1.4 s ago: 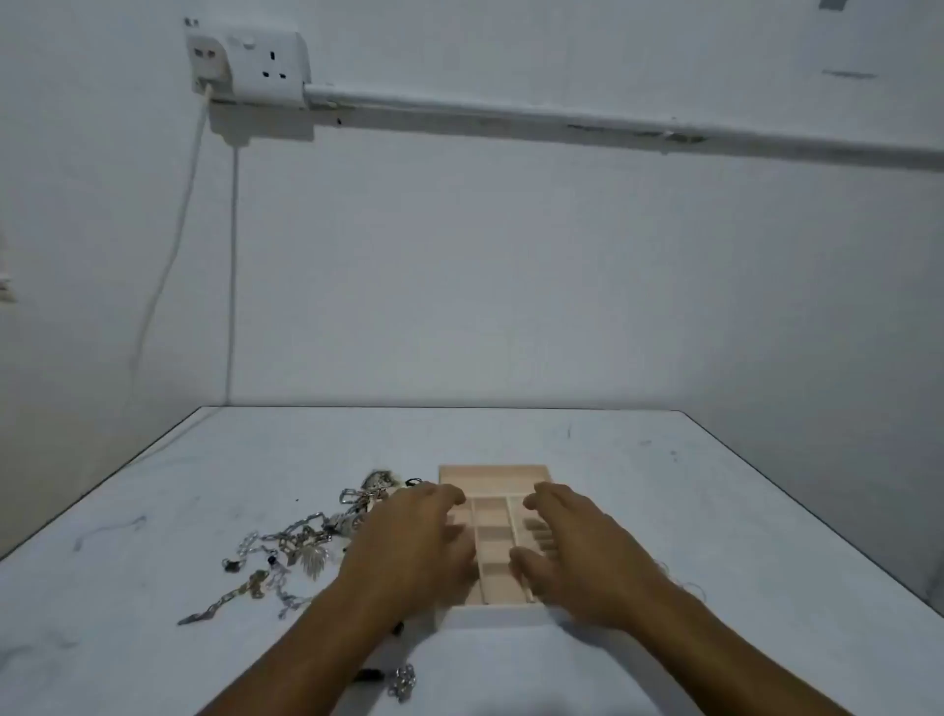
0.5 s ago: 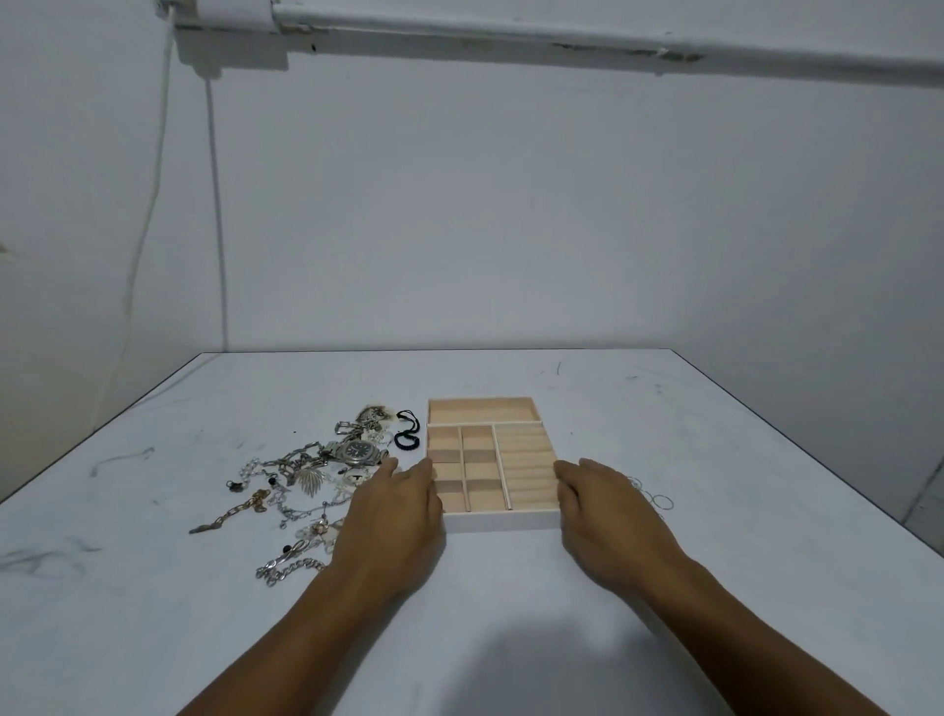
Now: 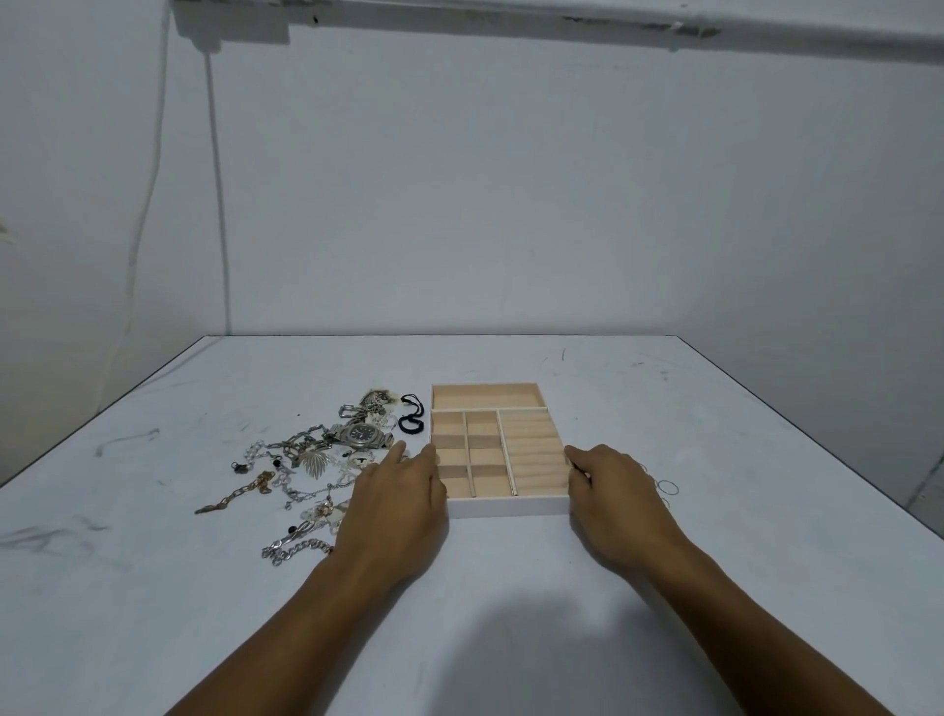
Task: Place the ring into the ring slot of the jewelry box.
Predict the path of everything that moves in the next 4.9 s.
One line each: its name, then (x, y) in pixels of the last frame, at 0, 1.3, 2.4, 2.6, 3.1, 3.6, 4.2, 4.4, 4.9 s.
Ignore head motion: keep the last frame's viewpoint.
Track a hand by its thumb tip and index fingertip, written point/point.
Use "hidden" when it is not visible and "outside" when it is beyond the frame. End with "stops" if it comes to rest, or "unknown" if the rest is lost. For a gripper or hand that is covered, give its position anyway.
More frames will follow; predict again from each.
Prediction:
white jewelry box with beige lining: (497, 444) (510, 522) stops
thin metal ring: hidden hidden hidden hidden hidden hidden (551, 438) (523, 448) (523, 452)
thin metal ring: hidden hidden hidden hidden hidden hidden (622, 475) (587, 459) (549, 442)
left hand: (430, 467)/(439, 463) (419, 567)/(432, 506) (593, 476)/(578, 451) (600, 483)/(582, 459) (581, 483)/(569, 457) (575, 475)/(568, 452) (562, 438)/(548, 436) (528, 448)/(514, 442) (525, 443)/(519, 448)
right hand: (583, 464)/(568, 473) (613, 565)/(581, 549) (617, 486)/(610, 484) (600, 483)/(610, 484) (614, 490)/(620, 492) (619, 489)/(627, 491) (625, 472)/(623, 478) (588, 456)/(584, 458) (548, 437)/(551, 436)

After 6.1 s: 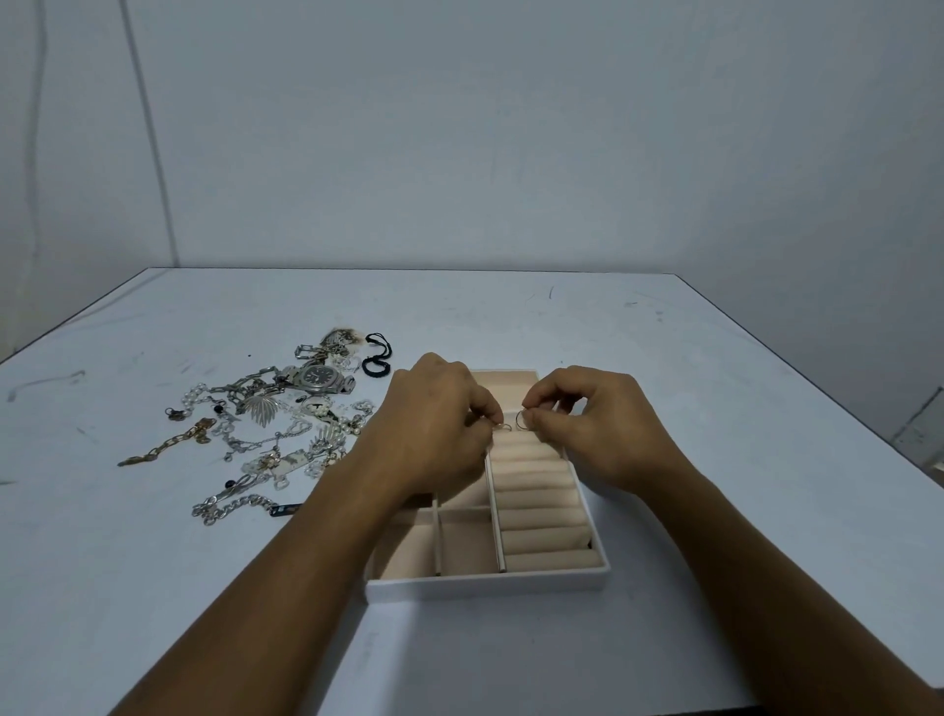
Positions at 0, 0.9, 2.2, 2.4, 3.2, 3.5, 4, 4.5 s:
thin metal ring: hidden hidden hidden hidden hidden (581, 429) (570, 390) (509, 402)
left hand: (491, 413)/(509, 415) (484, 414)/(513, 418) (477, 405)/(497, 382) (479, 405)/(499, 384) (587, 422)/(567, 418) (575, 421)/(581, 411) (584, 392)/(558, 390) (521, 400)/(499, 399)
right hand: (528, 410)/(524, 410) (531, 411)/(526, 412) (536, 424)/(509, 420) (537, 420)/(509, 412) (602, 407)/(599, 389) (602, 414)/(601, 413) (591, 422)/(588, 413) (586, 413)/(595, 420)

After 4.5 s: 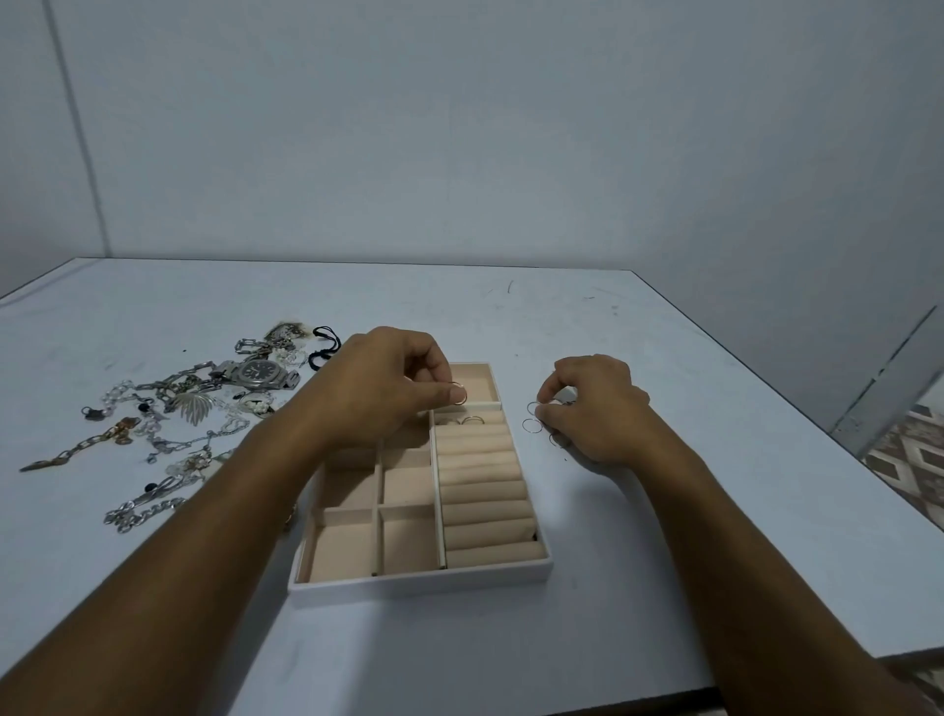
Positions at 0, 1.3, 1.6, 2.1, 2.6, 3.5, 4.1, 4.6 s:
thin metal ring: (456, 394) (455, 404) (460, 409) (459, 406) (455, 403) (454, 406) (452, 405) (449, 419)
thin metal ring: (535, 409) (531, 426) (533, 429) (533, 426) (494, 415) stops
left hand: (469, 392)/(445, 391) (458, 393)/(458, 397) (462, 397)/(462, 400) (458, 394)/(459, 399) (451, 393)/(455, 395) (453, 395)/(455, 398) (454, 395)/(453, 398) (452, 406)/(452, 409)
right hand: (539, 406)/(547, 412) (530, 427)/(528, 419) (527, 426)/(527, 423) (525, 431)/(531, 427) (488, 408)/(496, 407) (500, 407)/(488, 410) (519, 406)/(487, 417) (535, 385)/(505, 391)

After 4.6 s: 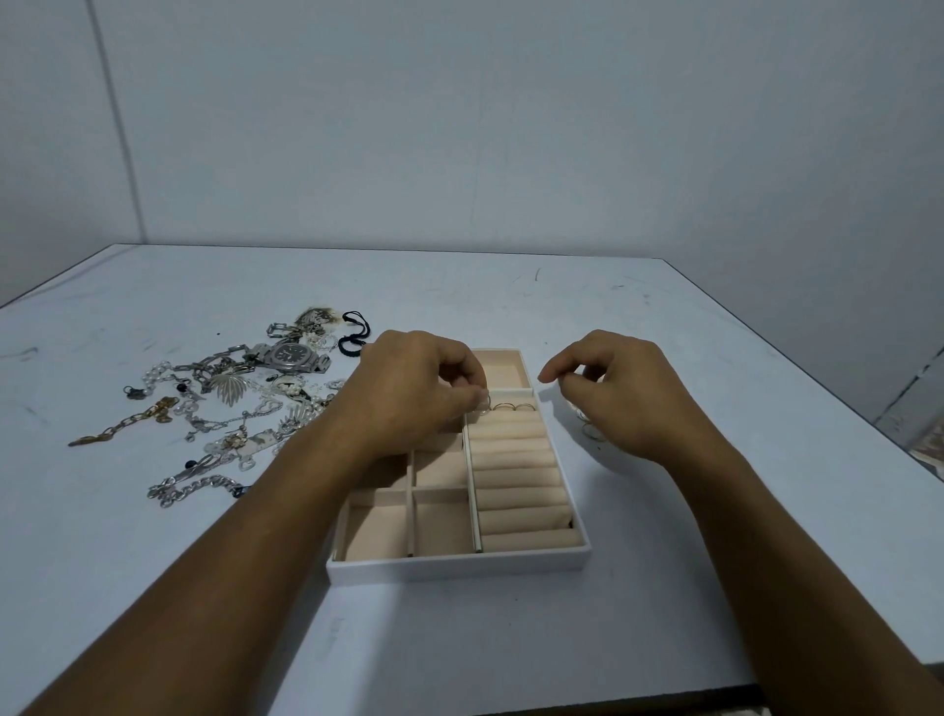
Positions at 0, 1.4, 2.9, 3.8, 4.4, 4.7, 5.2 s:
thin metal ring: (481, 404) (484, 423) hidden hidden hidden hidden (480, 418)
thin metal ring: hidden hidden hidden hidden hidden (594, 422) (499, 385)
left hand: (484, 391)/(484, 394) (462, 405)/(498, 412) (585, 406)/(581, 403) (565, 399)/(561, 394) (574, 421)/(584, 414) (595, 419)/(593, 412) (492, 373)/(504, 380)
right hand: (569, 371)/(538, 377) (614, 362)/(584, 362) (642, 404)/(634, 408) (645, 414)/(643, 409) (641, 418)/(633, 409) (640, 423)/(643, 421) (653, 403)/(660, 404)

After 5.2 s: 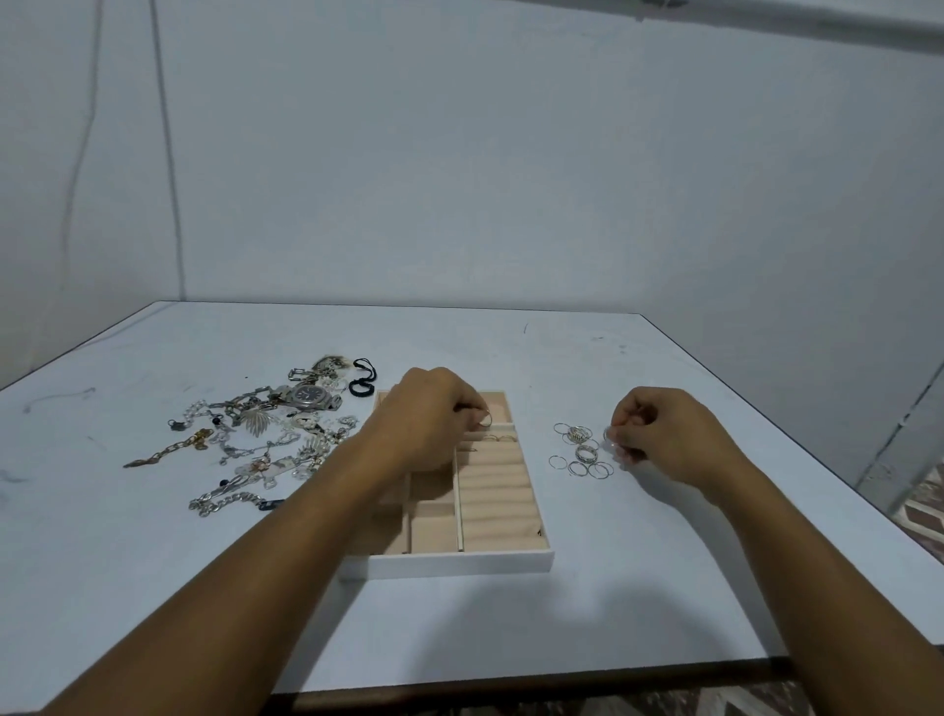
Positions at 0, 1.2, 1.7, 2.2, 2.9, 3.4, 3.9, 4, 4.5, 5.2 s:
thin metal ring: (484, 419) (486, 447) stops
thin metal ring: (609, 446) (504, 443) stops
thin metal ring: hidden hidden hidden hidden hidden hidden hidden hidden (558, 468) (477, 428)
thin metal ring: hidden hidden hidden hidden hidden hidden (599, 471) (599, 471) (599, 470) (568, 456)
left hand: (477, 408)/(488, 415) (483, 441)/(497, 437) (467, 445)/(493, 444) (457, 426)/(479, 417) (456, 427)/(476, 420) (494, 422)/(500, 421) (563, 467)/(561, 449) (564, 466)/(559, 454) (559, 460)/(556, 452) (474, 422)/(475, 419)
right hand: (616, 436)/(622, 437) (511, 435)/(505, 439) (512, 434)/(505, 438) (514, 437)/(506, 440) (515, 446)/(496, 448) (561, 416)/(539, 407) (602, 459)/(601, 451) (602, 462)/(602, 452) (596, 467)/(607, 468) (576, 449)/(578, 454)

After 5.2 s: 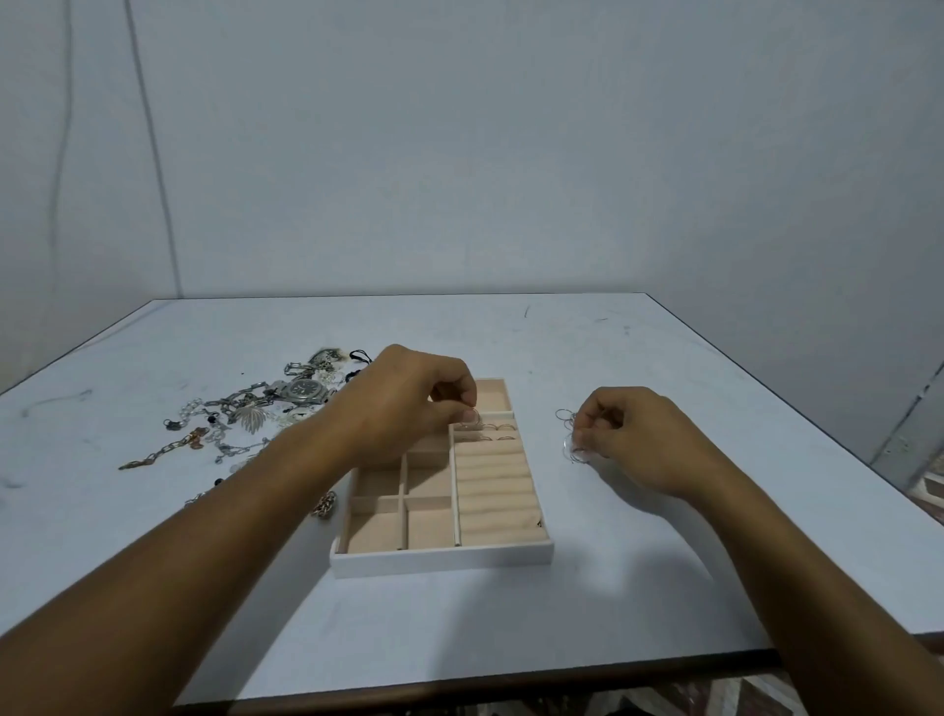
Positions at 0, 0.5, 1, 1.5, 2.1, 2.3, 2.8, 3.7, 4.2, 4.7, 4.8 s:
thin metal ring: (474, 418) (461, 430) (465, 446) (466, 448) (466, 455) (466, 455) (465, 454) (465, 454) hidden hidden hidden
thin metal ring: (569, 443) (490, 415) (486, 429) (490, 432) (488, 437) (488, 437) (484, 447) (485, 451) stops
left hand: (471, 412)/(471, 408) (460, 428)/(464, 424) (464, 440)/(468, 434) (463, 443)/(474, 436) (448, 441)/(479, 446) (446, 441)/(478, 443) (435, 429)/(458, 424) (461, 438)/(473, 429) (473, 451)/(495, 449) (466, 445)/(496, 447) (466, 445)/(497, 448)
right hand: (578, 436)/(579, 441) (499, 406)/(492, 407) (499, 419)/(488, 422) (501, 420)/(490, 423) (497, 423)/(488, 427) (496, 425)/(487, 429) (492, 436)/(480, 437) (515, 418)/(492, 417) (527, 411)/(508, 409) stops

